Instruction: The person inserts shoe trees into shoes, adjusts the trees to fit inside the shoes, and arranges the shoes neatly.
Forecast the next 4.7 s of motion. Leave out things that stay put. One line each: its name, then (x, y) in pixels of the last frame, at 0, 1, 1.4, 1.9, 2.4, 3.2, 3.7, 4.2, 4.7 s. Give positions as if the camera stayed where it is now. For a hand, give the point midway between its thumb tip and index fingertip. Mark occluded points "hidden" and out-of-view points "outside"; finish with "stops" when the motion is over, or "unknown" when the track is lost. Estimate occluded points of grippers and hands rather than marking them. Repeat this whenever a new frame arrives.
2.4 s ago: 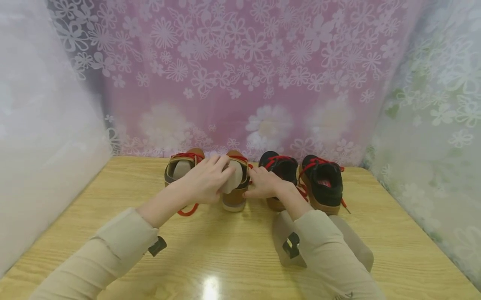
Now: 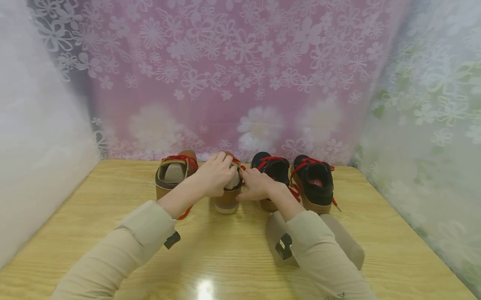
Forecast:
left hand: (234, 179) (235, 174) (236, 174) (237, 175) (236, 173) (237, 171) (239, 170) stops

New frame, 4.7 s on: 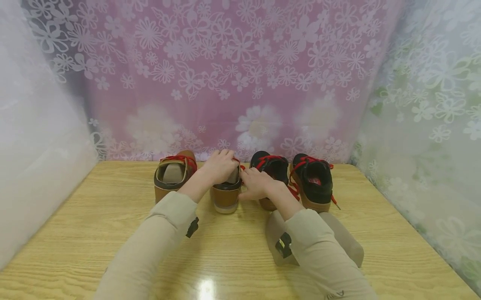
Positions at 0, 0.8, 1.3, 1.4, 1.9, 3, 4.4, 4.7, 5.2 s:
left hand: (240, 168) (243, 171) (243, 173) (243, 173) (241, 172) (240, 170) (254, 182) (263, 187) (271, 190)
right hand: (244, 188) (245, 187) (245, 188) (245, 188) (245, 187) (245, 187) (269, 183) (278, 185) (292, 203)

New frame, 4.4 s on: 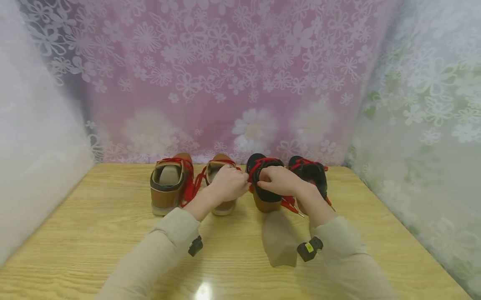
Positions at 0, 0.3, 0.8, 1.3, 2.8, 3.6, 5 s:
beige shoe tree: (280, 239) (280, 239) (280, 239) (280, 239) (276, 238) (274, 237) (283, 226)
left hand: (250, 184) (259, 189) (267, 192) (266, 193) (265, 192) stops
right hand: (264, 185) (274, 186) (287, 204) (288, 227) (284, 253) (282, 248) (297, 236)

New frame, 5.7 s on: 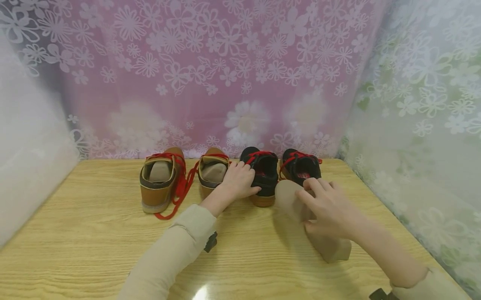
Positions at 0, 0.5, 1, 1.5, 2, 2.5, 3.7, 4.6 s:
beige shoe tree: (292, 201) (296, 182) (298, 177) (293, 173) (286, 170) (279, 171) (271, 170) (269, 170)
right hand: (306, 208) (310, 188) (311, 182) (306, 177) (299, 173) (293, 172) (283, 171) (281, 170)

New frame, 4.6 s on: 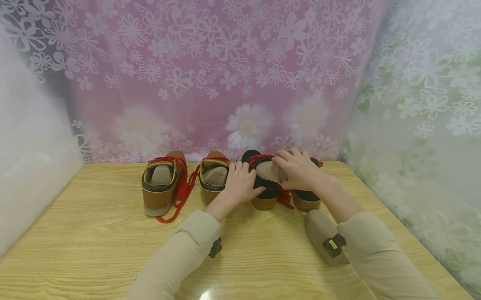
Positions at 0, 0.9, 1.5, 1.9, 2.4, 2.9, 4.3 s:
right hand: (282, 172) (276, 172) (273, 171) (271, 170) (268, 169) stops

